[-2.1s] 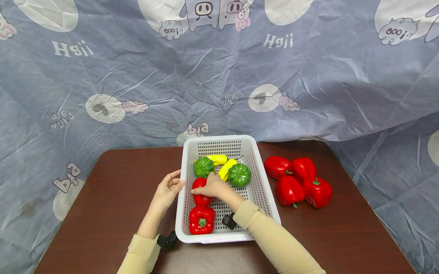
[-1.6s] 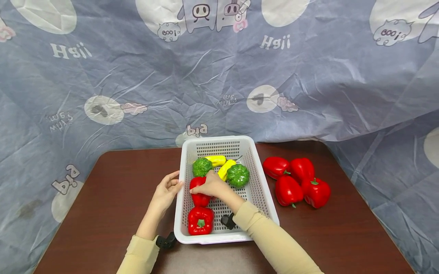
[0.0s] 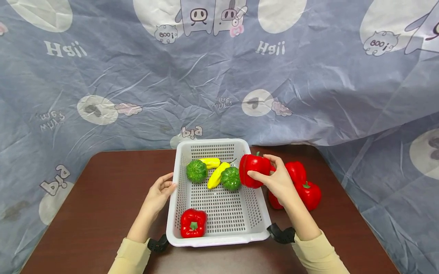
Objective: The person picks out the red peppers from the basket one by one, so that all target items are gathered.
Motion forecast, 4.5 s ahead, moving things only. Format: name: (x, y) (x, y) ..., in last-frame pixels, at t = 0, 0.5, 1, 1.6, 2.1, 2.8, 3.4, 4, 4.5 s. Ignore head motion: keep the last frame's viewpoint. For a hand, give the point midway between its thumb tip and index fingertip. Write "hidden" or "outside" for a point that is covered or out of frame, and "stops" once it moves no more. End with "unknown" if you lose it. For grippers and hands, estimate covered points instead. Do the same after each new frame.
red bell pepper: (254, 170) (283, 186) (296, 207) (294, 217) (292, 217) stops
right hand: (264, 162) (293, 178) (304, 201) (301, 212) (300, 215) (303, 211) (301, 204) (272, 184) (244, 172)

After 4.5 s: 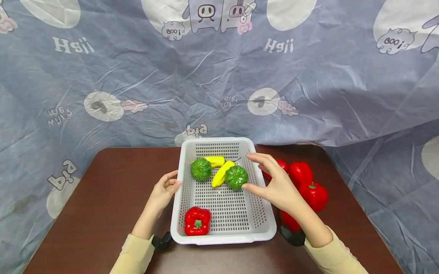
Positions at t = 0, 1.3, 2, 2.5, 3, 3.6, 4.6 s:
red bell pepper: (198, 221) (198, 221) (197, 221) (198, 221) (200, 211) (207, 195) (266, 174)
right hand: (250, 171) (205, 206) (202, 220) (203, 220) (205, 210) (214, 192) (276, 172)

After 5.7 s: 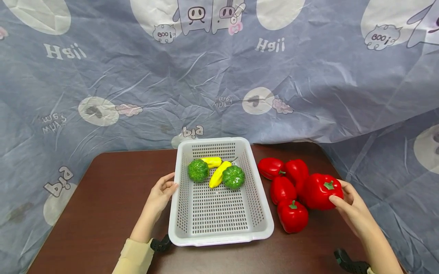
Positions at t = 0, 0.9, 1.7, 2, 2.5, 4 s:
red bell pepper: (323, 192) (328, 214) (323, 219) (323, 219) (326, 219) (333, 217)
right hand: (336, 189) (340, 212) (336, 217) (335, 216) (337, 215) (344, 214)

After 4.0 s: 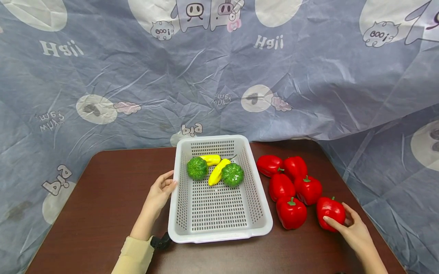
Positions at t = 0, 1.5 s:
red bell pepper: (331, 214) (329, 223)

